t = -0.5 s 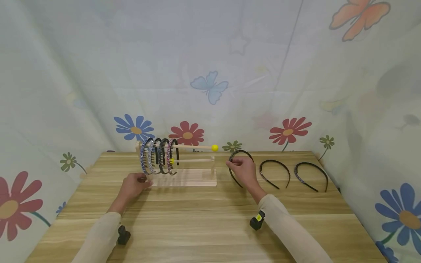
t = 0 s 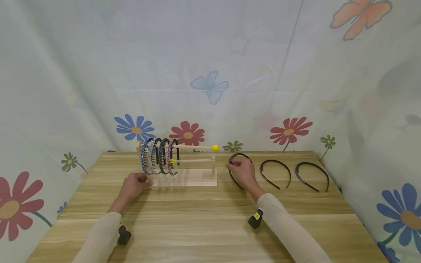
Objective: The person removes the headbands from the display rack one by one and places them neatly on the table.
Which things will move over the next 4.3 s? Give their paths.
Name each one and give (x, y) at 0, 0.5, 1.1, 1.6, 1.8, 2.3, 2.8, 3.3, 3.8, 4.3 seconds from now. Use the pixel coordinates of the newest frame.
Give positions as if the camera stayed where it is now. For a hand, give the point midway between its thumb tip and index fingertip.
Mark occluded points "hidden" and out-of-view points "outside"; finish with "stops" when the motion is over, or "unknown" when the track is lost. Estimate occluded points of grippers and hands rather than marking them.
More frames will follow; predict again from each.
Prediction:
right hand: (223, 164) (223, 163) (220, 168) (221, 168) (223, 165) (224, 161) (209, 162) (185, 163) (171, 165) (166, 165)

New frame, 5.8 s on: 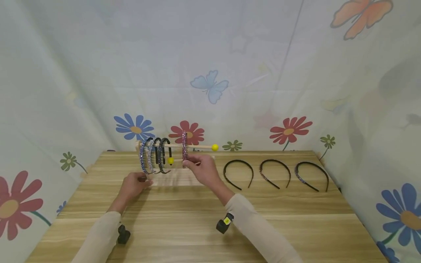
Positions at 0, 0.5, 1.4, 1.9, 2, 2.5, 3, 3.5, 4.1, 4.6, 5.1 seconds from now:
pink rhinestone headband: (185, 148) (189, 147) (200, 143) (208, 142) (209, 141) (217, 139) (232, 142) (250, 147) (276, 157) (293, 167) (313, 182)
right hand: (180, 160) (184, 158) (194, 153) (201, 149) (202, 148) (210, 145) (222, 146) (237, 148) (259, 155) (274, 163) (292, 176)

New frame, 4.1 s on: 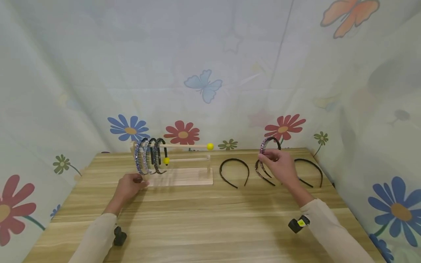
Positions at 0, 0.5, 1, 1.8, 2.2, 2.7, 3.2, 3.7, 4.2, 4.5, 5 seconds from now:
pink rhinestone headband: (270, 155) (287, 164) (307, 179) (327, 203) (328, 208) stops
right hand: (254, 153) (269, 161) (287, 173) (303, 194) (304, 196) (303, 197) (302, 196) (291, 173) (252, 163) (230, 160) (191, 160)

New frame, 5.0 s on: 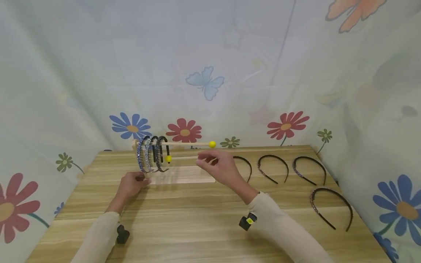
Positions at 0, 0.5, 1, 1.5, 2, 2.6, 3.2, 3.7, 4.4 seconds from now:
dark rhinestone headband: (162, 153) (162, 153) (162, 153) (162, 153) (165, 151) (173, 145) (180, 142) (185, 138) (198, 134)
right hand: (194, 159) (166, 161) (157, 164) (154, 164) (161, 161) (168, 155) (174, 151) (178, 146) (191, 141)

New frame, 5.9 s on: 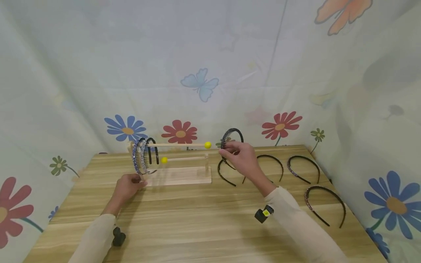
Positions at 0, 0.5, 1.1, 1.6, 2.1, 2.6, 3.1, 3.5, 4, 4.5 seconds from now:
dark rhinestone headband: (232, 147) (249, 157) (268, 175) (279, 190) (285, 198) (285, 201) (283, 203) stops
right hand: (217, 149) (232, 156) (250, 171) (260, 182) (265, 191) (263, 193) (260, 194) (261, 195) (256, 181) (224, 167)

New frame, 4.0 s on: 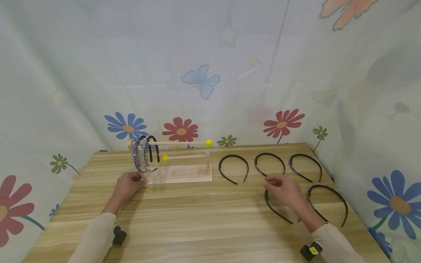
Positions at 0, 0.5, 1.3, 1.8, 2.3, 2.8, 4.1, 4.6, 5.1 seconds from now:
silver rhinestone headband: (149, 153) (149, 153) (149, 153) (149, 153) (149, 153) (153, 153) (171, 143) (174, 140) (180, 135)
right hand: (258, 180) (226, 165) (165, 162) (144, 163) (142, 164) (145, 163) (166, 153) (168, 148) (174, 145)

